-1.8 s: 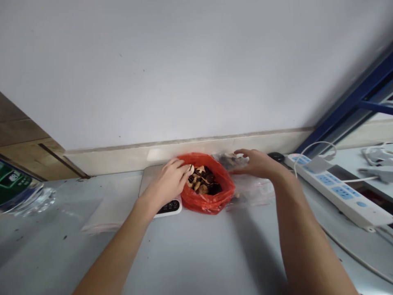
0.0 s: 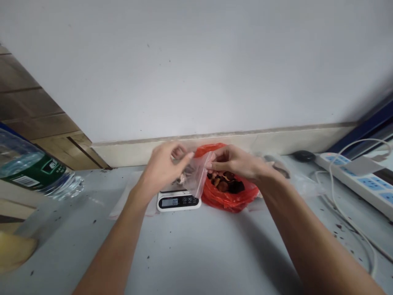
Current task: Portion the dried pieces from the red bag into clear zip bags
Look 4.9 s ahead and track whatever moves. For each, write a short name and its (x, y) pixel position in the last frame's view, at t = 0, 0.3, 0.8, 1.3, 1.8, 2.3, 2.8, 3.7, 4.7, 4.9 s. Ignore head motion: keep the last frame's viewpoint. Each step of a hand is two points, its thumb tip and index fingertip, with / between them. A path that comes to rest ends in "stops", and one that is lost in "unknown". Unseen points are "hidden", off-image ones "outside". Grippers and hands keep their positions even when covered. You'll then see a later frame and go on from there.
clear zip bag: (192, 172) (192, 177) (192, 164) (209, 146) (230, 147) (219, 127) (123, 150) (127, 194) (134, 195) (134, 195)
left hand: (188, 156)/(186, 155) (199, 174)/(197, 186) (190, 156)/(188, 165) (185, 137)/(181, 132) (212, 130)/(208, 134) (189, 120)/(189, 125) (126, 169)/(120, 172) (134, 185)/(124, 185) (153, 181)/(154, 172) (163, 160)/(164, 162)
right hand: (200, 170)/(210, 174) (197, 172)/(206, 175) (202, 159)/(200, 163) (218, 166)/(209, 123) (247, 162)/(251, 166) (225, 151)/(228, 154) (152, 155)/(150, 155) (138, 208)/(142, 211) (178, 206)/(171, 210) (240, 149)/(237, 157)

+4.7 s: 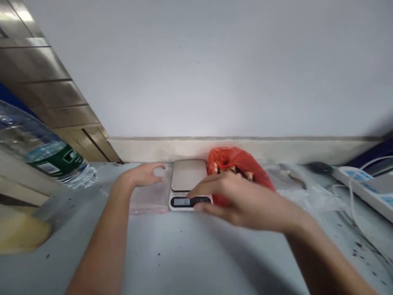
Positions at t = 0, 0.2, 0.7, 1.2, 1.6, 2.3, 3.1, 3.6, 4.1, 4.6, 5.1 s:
clear zip bag: (301, 188) (301, 188) (293, 186) (291, 174) (294, 172) (234, 159) (219, 171) (220, 172) (229, 164) (241, 147) (259, 151)
left hand: (166, 178)/(165, 170) (179, 159)/(177, 161) (257, 192)/(254, 191) (229, 163)/(230, 158) (232, 166)/(234, 165) (214, 135)/(200, 137) (220, 177)/(215, 188) (213, 177)/(209, 187) (215, 159)/(216, 168) (208, 136)/(201, 129) (236, 131)/(229, 132)
right hand: (196, 205)/(189, 208) (260, 154)/(257, 162) (283, 176)/(276, 167) (289, 153)/(282, 146) (293, 157)/(298, 160) (236, 153)/(245, 159) (215, 168)/(226, 176) (220, 175)/(229, 178) (227, 167)/(228, 171) (244, 169)/(232, 131) (265, 173)/(266, 172)

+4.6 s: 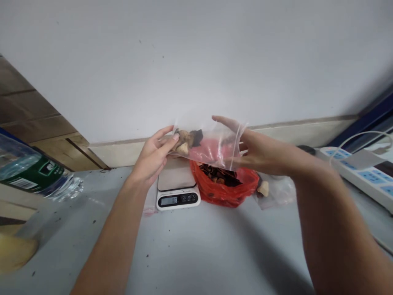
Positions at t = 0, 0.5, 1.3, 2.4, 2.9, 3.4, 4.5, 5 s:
clear zip bag: (208, 143) (216, 145) (145, 157) (128, 201) (138, 199) stops
clear zip bag: (276, 188) (276, 188) (276, 188) (276, 188) (276, 188) (280, 178) (184, 171) (184, 173)
left hand: (182, 134)/(178, 127) (205, 126)/(202, 127) (143, 134)/(142, 144) (154, 192)/(155, 173) (179, 153)/(178, 155) (232, 189)/(213, 201) (190, 154)/(181, 155) (187, 170)/(183, 181)
right hand: (220, 163)/(208, 126) (243, 164)/(247, 163) (179, 150)/(189, 152) (138, 237)/(132, 227) (247, 160)/(246, 159) (267, 164)/(274, 165) (192, 164)/(211, 168) (191, 173)/(205, 176)

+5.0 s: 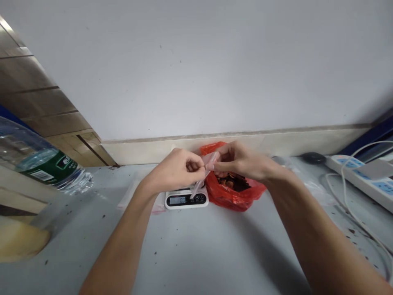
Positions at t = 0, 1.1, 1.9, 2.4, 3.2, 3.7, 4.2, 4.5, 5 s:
clear zip bag: (201, 172) (222, 138) (221, 128) (127, 170) (136, 196) (152, 193) stops
clear zip bag: (304, 179) (304, 179) (304, 179) (304, 179) (304, 179) (304, 179) (298, 183) (299, 179) (255, 177)
left hand: (199, 170)/(194, 180) (201, 133)/(192, 127) (192, 123)/(187, 122) (130, 168)/(122, 175) (160, 189)/(162, 171) (192, 149)/(192, 150) (239, 171)/(239, 173) (237, 168)/(236, 173) (227, 145)/(225, 147)
right hand: (204, 172)/(217, 176) (253, 174)/(243, 175) (231, 146)/(234, 150) (147, 178)/(142, 185) (147, 226)/(143, 222) (249, 150)/(245, 148) (276, 170)/(280, 167) (277, 160)/(283, 162) (227, 162)/(241, 137)

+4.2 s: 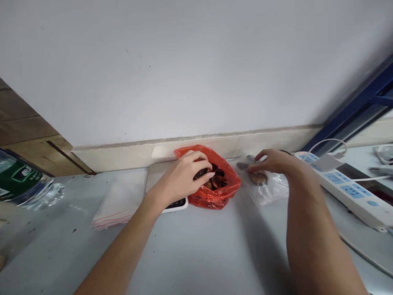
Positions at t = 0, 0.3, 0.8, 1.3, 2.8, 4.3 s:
clear zip bag: (264, 180) (261, 177) (203, 181) (163, 159) (169, 179) (178, 147)
left hand: (212, 172)/(213, 174) (210, 170)/(210, 175) (196, 149)/(196, 151) (150, 139)/(145, 142) (176, 176)/(170, 181) (160, 140)/(160, 131)
right hand: (249, 169)/(253, 166) (248, 160)/(252, 162) (192, 166)/(209, 141) (189, 166)/(197, 169) (181, 172)/(182, 177) (185, 165)/(186, 125)

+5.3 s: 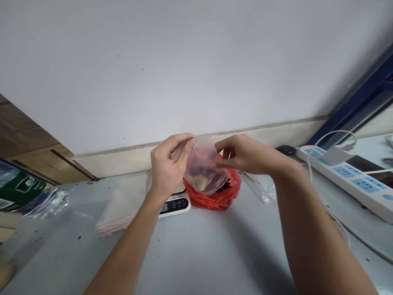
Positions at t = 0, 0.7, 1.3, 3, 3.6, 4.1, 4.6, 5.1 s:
clear zip bag: (204, 166) (200, 140) (155, 168) (125, 208) (114, 210) stops
clear zip bag: (261, 185) (261, 185) (261, 185) (261, 185) (261, 185) (259, 164) (183, 177) (151, 171)
left hand: (194, 139)/(196, 140) (193, 148)/(186, 149) (164, 142)/(161, 147) (137, 184)/(138, 172) (192, 173)/(195, 174) (191, 177)/(193, 175) (177, 151)/(182, 152) (154, 147)/(147, 158)
right hand: (212, 164)/(216, 166) (213, 146)/(217, 150) (192, 163)/(197, 158) (151, 225)/(139, 225) unknown

